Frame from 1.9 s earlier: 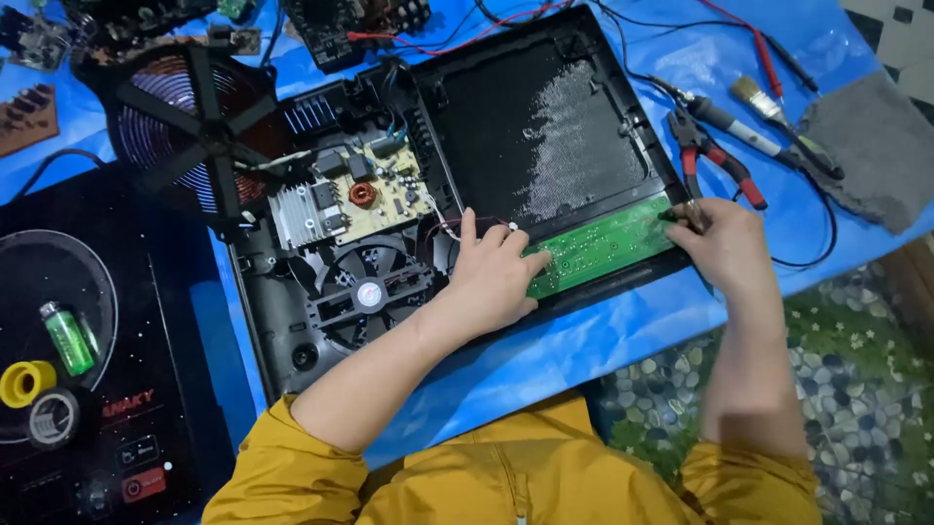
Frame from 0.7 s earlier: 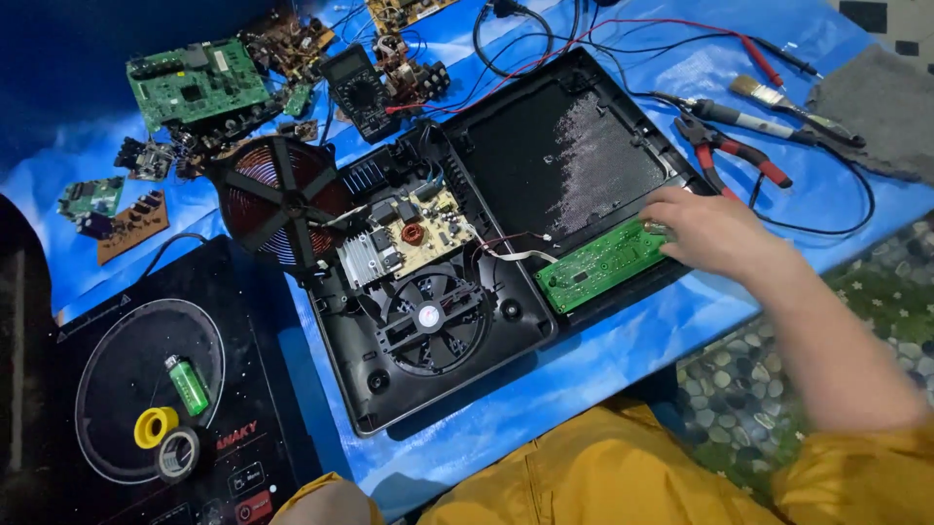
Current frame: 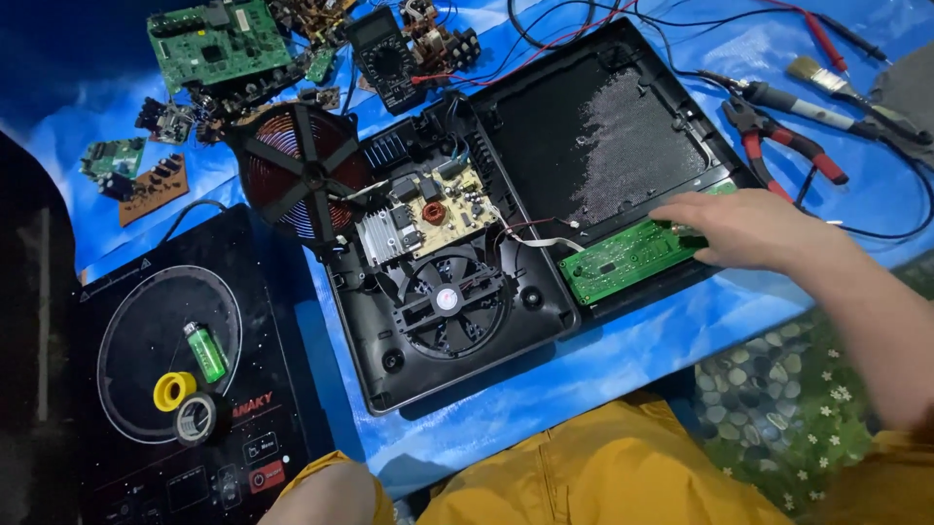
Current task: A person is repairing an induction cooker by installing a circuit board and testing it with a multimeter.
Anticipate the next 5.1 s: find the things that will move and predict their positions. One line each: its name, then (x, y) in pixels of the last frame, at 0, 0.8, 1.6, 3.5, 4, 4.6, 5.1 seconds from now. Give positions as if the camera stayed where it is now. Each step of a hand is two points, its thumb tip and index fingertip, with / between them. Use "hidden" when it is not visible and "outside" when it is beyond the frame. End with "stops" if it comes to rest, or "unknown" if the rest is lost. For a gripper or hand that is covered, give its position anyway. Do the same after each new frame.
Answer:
clear-handled screwdriver: (680, 229) (686, 219) (562, 213) hidden hidden hidden (550, 245)
left hand: (362, 256)/(370, 266) (551, 511)/(554, 443) (395, 203)/(393, 193) unknown
right hand: (703, 257)/(653, 216) (695, 250)/(648, 205) (576, 226)/(575, 221) unknown

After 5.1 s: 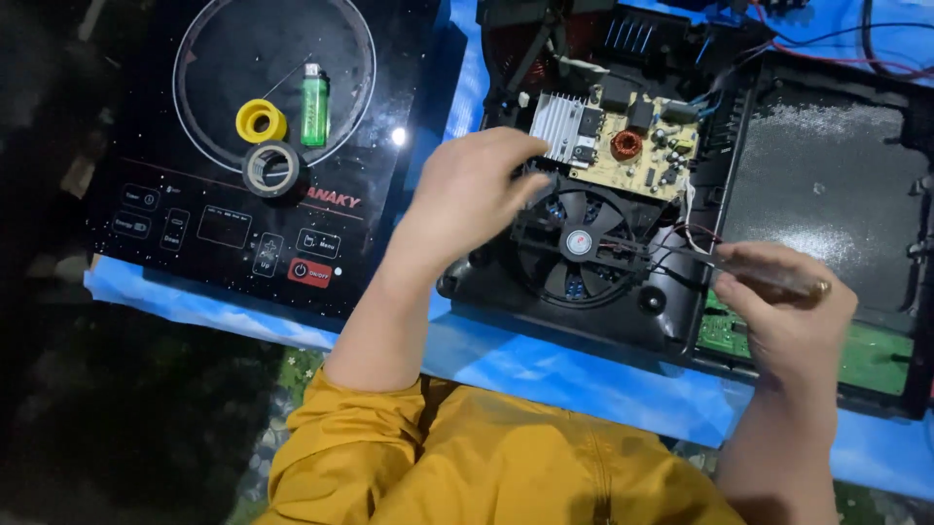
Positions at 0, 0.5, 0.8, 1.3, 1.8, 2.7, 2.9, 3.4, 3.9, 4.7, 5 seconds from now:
clear-handled screwdriver: (756, 271) (824, 201) (827, 237) (809, 259) outside outside outside outside outside outside outside
left hand: (549, 177)/(549, 143) (616, 101)/(626, 78) (512, 118)/(533, 95) (482, 113)/(500, 92) (716, 104)/(725, 94) (644, 124)/(654, 118) (642, 134)/(651, 119) (616, 93)/(631, 73) (610, 116)/(620, 101) (588, 146)/(605, 116) (591, 146)/(607, 116)
right hand: (715, 277)/(731, 251) (804, 184)/(808, 177) (781, 216)/(815, 190) (800, 262)/(801, 249) (900, 252)/(916, 235) outside outside outside/(929, 230) (886, 251)/(901, 232) outside outside

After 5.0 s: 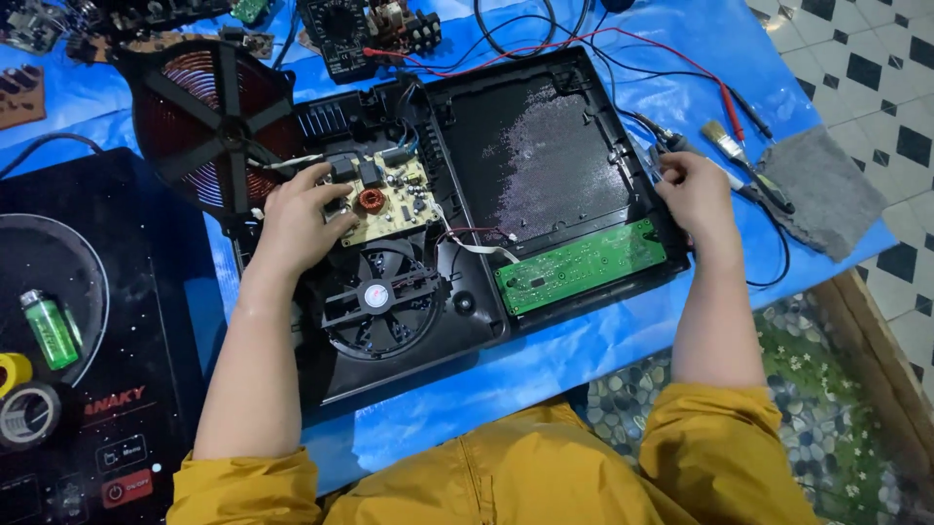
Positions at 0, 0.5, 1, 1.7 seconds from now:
right hand: (663, 190)/(662, 162) (674, 188)/(679, 171) (696, 178)/(699, 168) (719, 198)/(722, 192)

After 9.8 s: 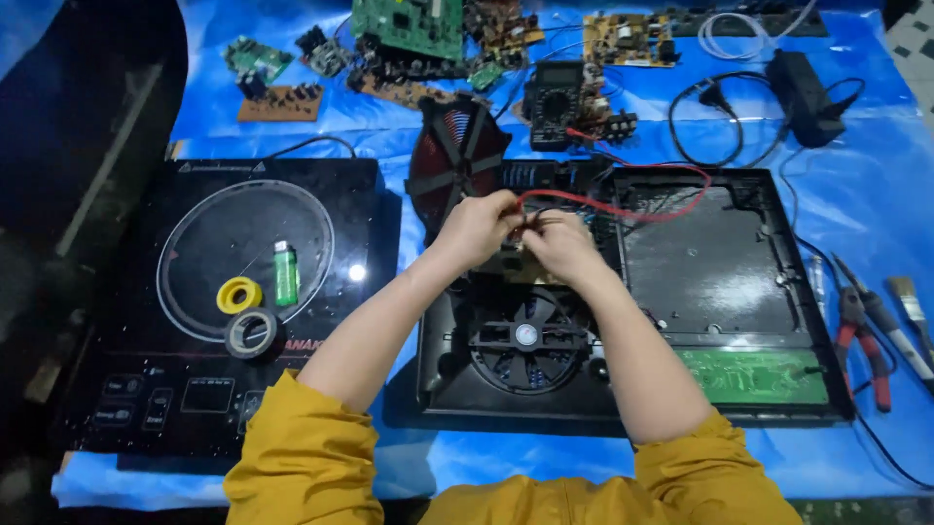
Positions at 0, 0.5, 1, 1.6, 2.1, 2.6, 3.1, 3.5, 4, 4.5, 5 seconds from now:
red multimeter probe: (515, 209) (493, 183) (496, 192) (508, 206) (506, 211) (509, 213) (511, 208) stops
black multimeter probe: (537, 222) (585, 207) (571, 213) (591, 212) (564, 218) (568, 218) (576, 214) (568, 217) (573, 214) (569, 214) (567, 208)
left hand: (520, 218)/(520, 210) (501, 199)/(498, 186) (509, 208)/(505, 194) (524, 220)/(516, 211) stops
right hand: (523, 231)/(528, 229) (551, 209)/(553, 200) (542, 221)/(547, 211) (563, 212)/(565, 206) (549, 225)/(548, 216) (547, 226)/(546, 217) (552, 220)/(554, 216) (548, 232)/(549, 228) (549, 221)/(552, 219) (544, 221)/(549, 220) (546, 214)/(550, 217)

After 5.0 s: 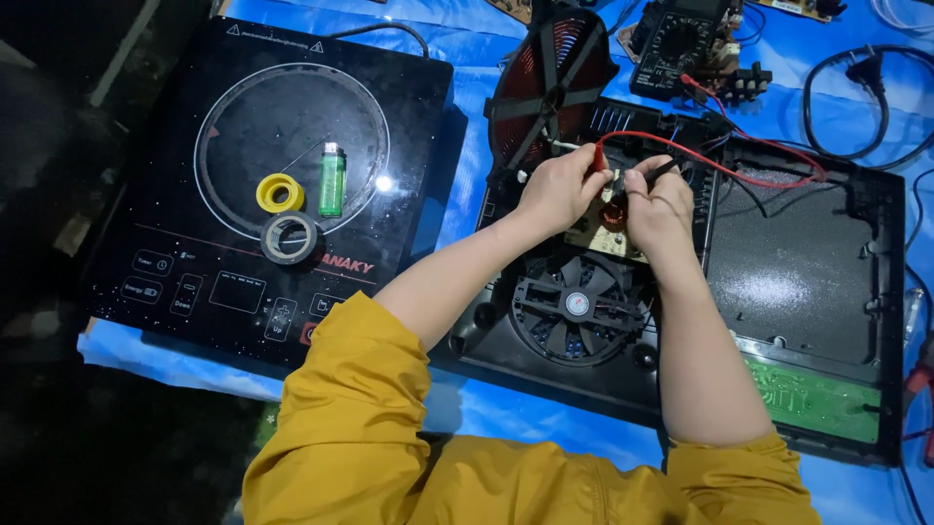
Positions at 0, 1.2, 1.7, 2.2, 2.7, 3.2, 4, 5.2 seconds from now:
red multimeter probe: (598, 159) (596, 159) (599, 159) (593, 156) (615, 130) (612, 135) (618, 142) (616, 144)
black multimeter probe: (657, 172) (656, 172) (658, 171) (683, 170) (695, 146) (684, 152) stops
left hand: (607, 172)/(601, 171) (605, 172)/(599, 172) (608, 170)/(602, 172) (611, 170)/(602, 166) (630, 138)/(630, 128) (626, 147)/(621, 138) (633, 156)/(620, 150) (632, 157)/(619, 154)
right hand: (631, 173)/(633, 177) (630, 171)/(633, 175) (634, 177)/(637, 184) (655, 167)/(656, 172) (660, 145)/(666, 144) (649, 155)/(654, 159) stops

